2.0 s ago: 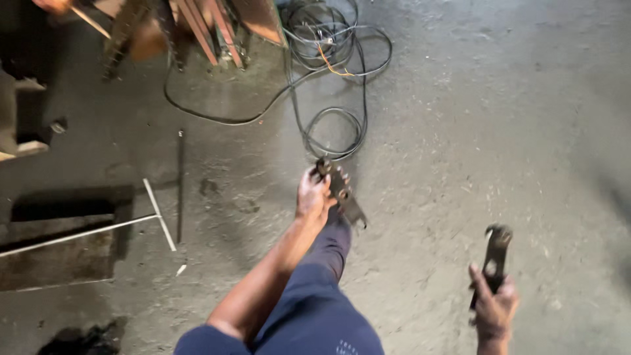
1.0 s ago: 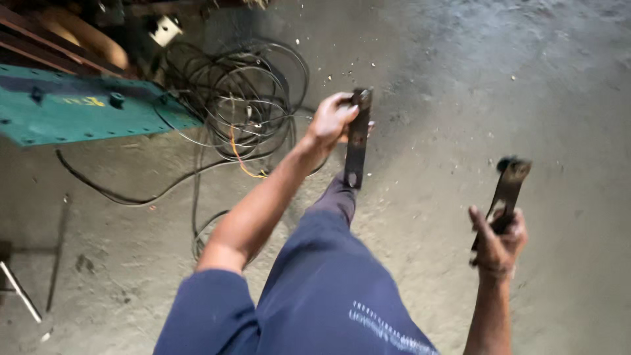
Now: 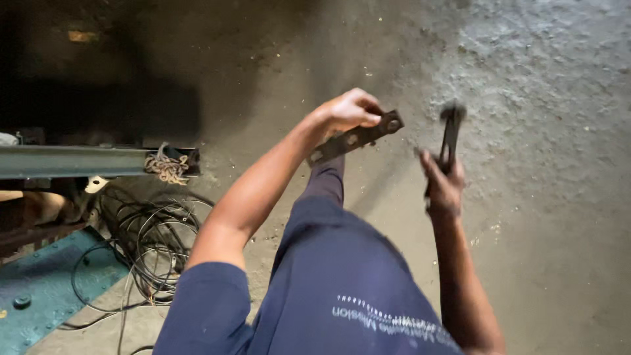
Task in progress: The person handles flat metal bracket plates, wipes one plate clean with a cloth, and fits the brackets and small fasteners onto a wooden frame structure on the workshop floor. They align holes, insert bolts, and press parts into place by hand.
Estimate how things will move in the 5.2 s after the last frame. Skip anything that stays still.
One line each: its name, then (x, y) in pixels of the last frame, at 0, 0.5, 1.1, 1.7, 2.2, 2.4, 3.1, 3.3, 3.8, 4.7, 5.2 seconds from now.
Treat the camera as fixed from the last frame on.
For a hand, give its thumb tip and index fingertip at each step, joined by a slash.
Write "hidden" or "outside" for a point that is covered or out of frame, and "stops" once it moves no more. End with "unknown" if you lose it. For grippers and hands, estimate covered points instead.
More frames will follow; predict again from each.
flat metal bracket plate with holes: (355, 139) outside outside outside outside outside outside outside stops
flat metal bracket plate with holes: (448, 150) outside outside outside outside outside outside outside outside outside outside
left hand: (379, 122)/(385, 118) outside outside outside outside outside outside outside outside outside outside
right hand: (424, 156)/(423, 158) outside outside outside outside outside outside outside outside outside outside

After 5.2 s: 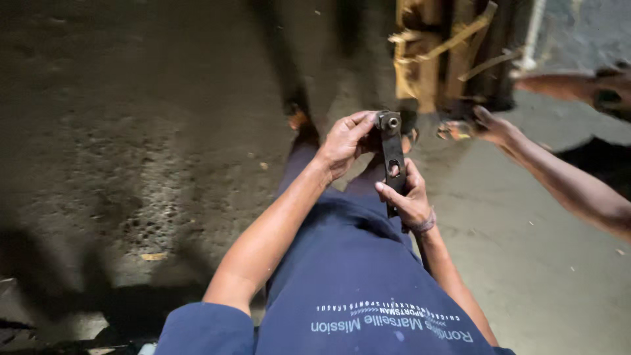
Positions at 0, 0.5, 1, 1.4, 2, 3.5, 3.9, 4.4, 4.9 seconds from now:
flat metal bracket plate with holes: (393, 165) (342, 94) outside outside outside outside outside outside (246, 101)
left hand: (372, 116)/(388, 116) (314, 40)/(337, 40) outside outside outside outside outside outside (253, 103)/(236, 86)
right hand: (378, 188)/(394, 175) (351, 92)/(342, 100) outside outside outside outside outside (127, 57)/(132, 61) (60, 95)/(71, 89)

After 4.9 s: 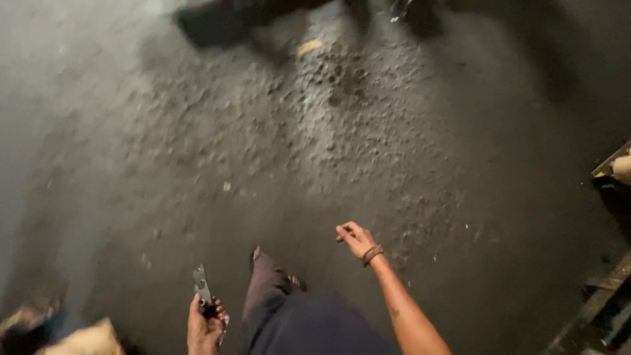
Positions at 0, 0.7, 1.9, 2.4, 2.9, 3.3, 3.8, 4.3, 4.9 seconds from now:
flat metal bracket plate with holes: (203, 287) (212, 86) hidden outside outside outside outside outside outside
light grey cloth rag: hidden hidden outside outside (90, 55) (21, 117) outside outside outside
left hand: (196, 288)/(214, 295) (206, 83)/(219, 94) outside/(195, 10) outside outside (35, 75)/outside (13, 180)/outside outside outside
right hand: (339, 227)/(341, 229) (326, 56)/(331, 63) outside outside (44, 15)/(21, 19) outside outside outside outside

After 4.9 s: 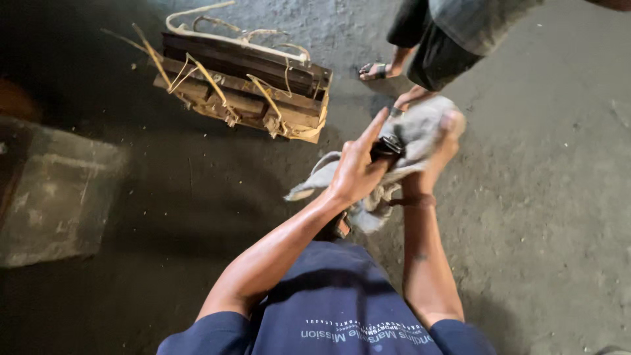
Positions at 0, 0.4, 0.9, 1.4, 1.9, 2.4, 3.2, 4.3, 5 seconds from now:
flat metal bracket plate with holes: (388, 147) (400, 151) (396, 148) (383, 151) (387, 160) (380, 179) (343, 218) hidden hidden
light grey cloth rag: (399, 153) (413, 165) (412, 138) (402, 161) (396, 162) (382, 168) (350, 201) (331, 175) (296, 175)
left hand: (381, 158)/(384, 103) (394, 166)/(406, 129) (387, 158)/(403, 126) (369, 168)/(385, 136) (387, 171)/(390, 146) (357, 174)/(376, 160) (341, 150)/(343, 149) (317, 196)/(322, 188) (279, 191)/(278, 186)
right hand: (432, 132)/(422, 115) (437, 131)/(416, 120) (415, 137)/(420, 106) (398, 163)/(394, 147) (388, 176)/(394, 156) (382, 198)/(393, 182) (342, 216)/(363, 208) (319, 222)/(327, 208) (276, 223)/(294, 214)

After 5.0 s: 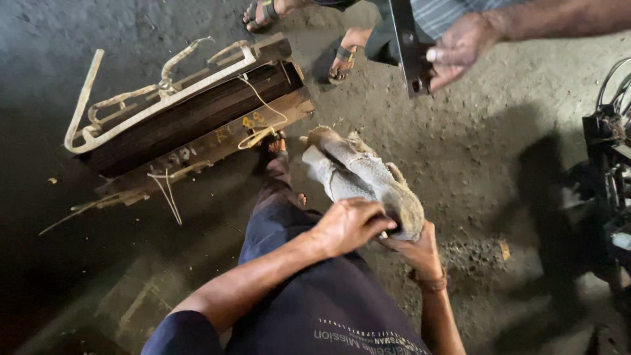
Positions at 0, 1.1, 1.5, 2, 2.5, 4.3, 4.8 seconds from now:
flat metal bracket plate with holes: hidden (338, 294) (308, 338) outside outside (179, 354) (256, 346)
light grey cloth rag: (367, 182) (355, 325) (257, 324) (242, 333) (253, 340) (331, 322) (326, 348)
left hand: (393, 229)/(379, 220) (281, 302)/(307, 301) outside/(273, 339) outside outside outside outside
right hand: (383, 236)/(388, 212) (358, 339)/(366, 311) (273, 347)/(297, 325) outside/(302, 311) outside/(259, 332) outside/(368, 317) outside/(372, 340)

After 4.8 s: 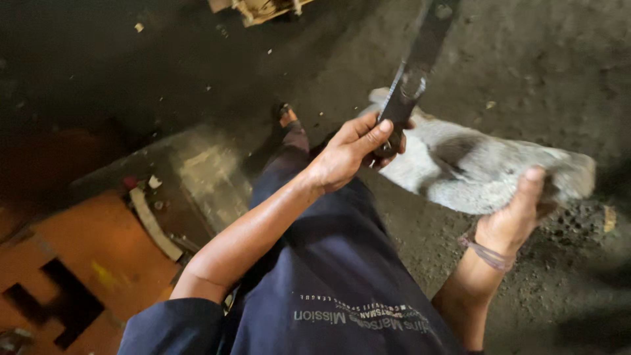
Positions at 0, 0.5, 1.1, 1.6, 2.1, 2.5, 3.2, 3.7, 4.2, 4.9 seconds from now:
flat metal bracket plate with holes: (414, 81) (471, 141) (448, 131) (457, 142) (466, 153) (432, 140) (432, 130) (471, 126) (464, 113) (454, 121)
light grey cloth rag: (468, 166) (426, 122) (401, 119) (411, 136) (425, 140) (455, 144) (452, 172) (445, 128) (429, 113) (528, 65)
left hand: (386, 124)/(407, 126) (408, 138)/(427, 177) (370, 120)/(395, 144) (388, 170)/(398, 157) (386, 171)/(389, 183) (431, 171)/(401, 184) (440, 170)/(434, 169) (441, 198)/(413, 197) (418, 189)/(414, 178) (420, 174)/(385, 180)
right hand: (528, 176)/(547, 158) (483, 129)/(469, 130) (474, 123)/(451, 111) (473, 141)/(479, 120) (472, 150)/(479, 131) (524, 155)/(507, 116) (459, 185)/(482, 157) (472, 134)/(502, 115) (437, 115)/(482, 79) outside

